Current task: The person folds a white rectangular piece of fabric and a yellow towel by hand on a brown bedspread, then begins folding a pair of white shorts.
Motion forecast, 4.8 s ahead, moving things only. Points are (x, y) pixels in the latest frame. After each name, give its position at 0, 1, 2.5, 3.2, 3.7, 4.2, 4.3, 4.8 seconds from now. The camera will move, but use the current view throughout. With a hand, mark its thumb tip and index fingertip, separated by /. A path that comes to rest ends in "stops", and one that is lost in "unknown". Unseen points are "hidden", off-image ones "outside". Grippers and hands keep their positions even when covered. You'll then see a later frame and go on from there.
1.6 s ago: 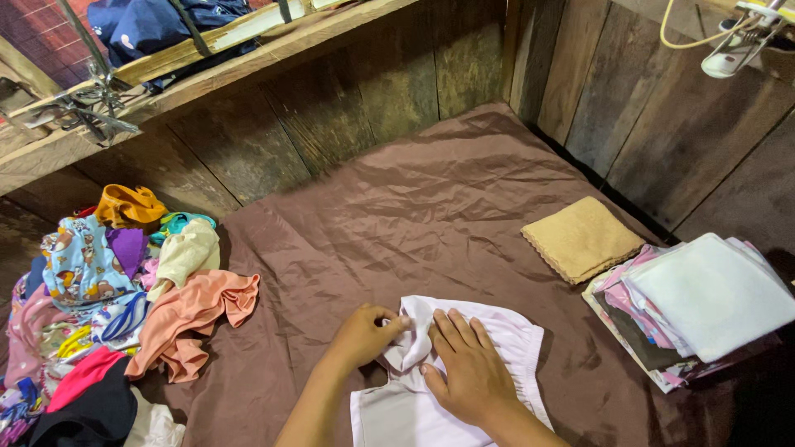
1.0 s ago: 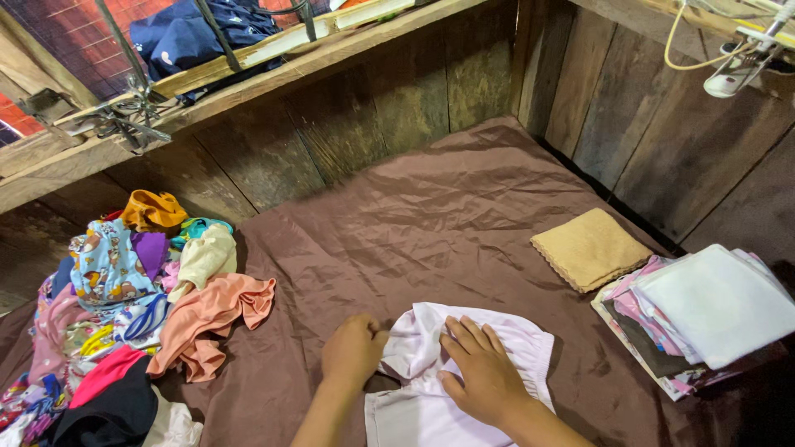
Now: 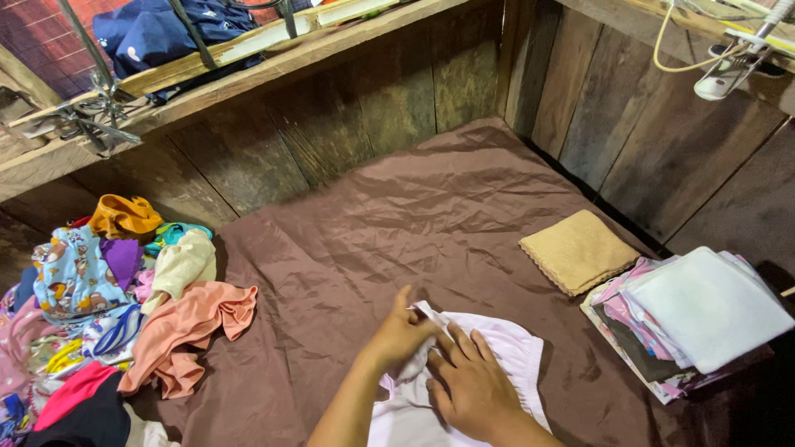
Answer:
white shorts: (453, 397) (447, 399) (441, 381) (452, 377) (451, 375) (460, 381) stops
left hand: (433, 322)/(413, 292) (373, 331)/(373, 326) (385, 344)/(378, 326) (448, 318)/(426, 281) (390, 272)/(381, 274) (414, 290)/(399, 268) (413, 284)/(397, 266) (391, 273)/(384, 271)
right hand: (431, 383)/(431, 355) (432, 383)/(428, 345) (452, 276)/(453, 263) (475, 339)/(482, 303) (465, 349)/(483, 306) stops

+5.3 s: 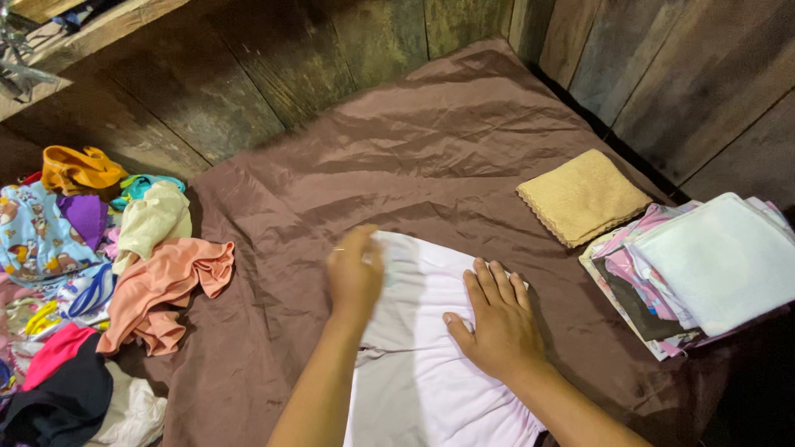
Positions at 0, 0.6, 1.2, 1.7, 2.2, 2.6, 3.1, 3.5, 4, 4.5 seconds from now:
white shorts: (442, 348) (434, 352) (420, 386) stops
left hand: (378, 244)/(372, 229) (396, 289)/(373, 253) (392, 388)/(362, 338) outside/(383, 421) outside/(410, 424) outside/(448, 399) outside/(351, 423) (366, 423)/(358, 386) outside/(362, 401) outside/(345, 407)
right hand: (449, 316)/(470, 271) (451, 314)/(474, 266) (464, 386)/(475, 328) (451, 431)/(457, 368) (505, 384)/(493, 354) (497, 402)/(491, 358) (500, 402)/(493, 358) (412, 424)/(404, 389) outside/(382, 394) (476, 388)/(478, 343)

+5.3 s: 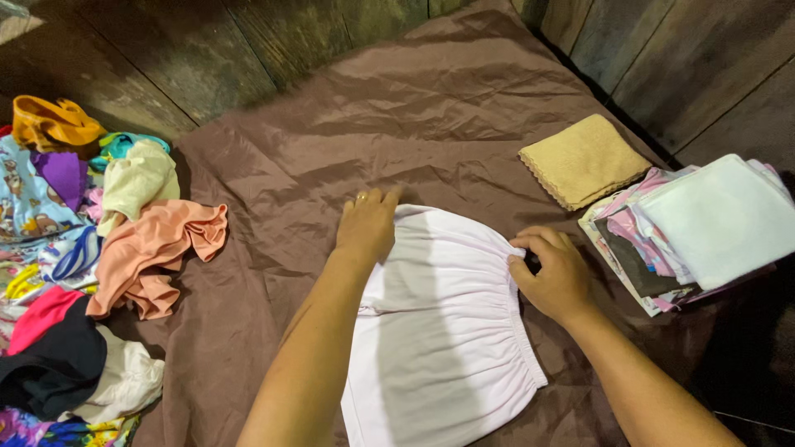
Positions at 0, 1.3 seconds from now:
white shorts: (435, 313) (417, 415)
left hand: (388, 224)/(394, 190) outside
right hand: (513, 258)/(517, 243) (549, 401)/(534, 386)

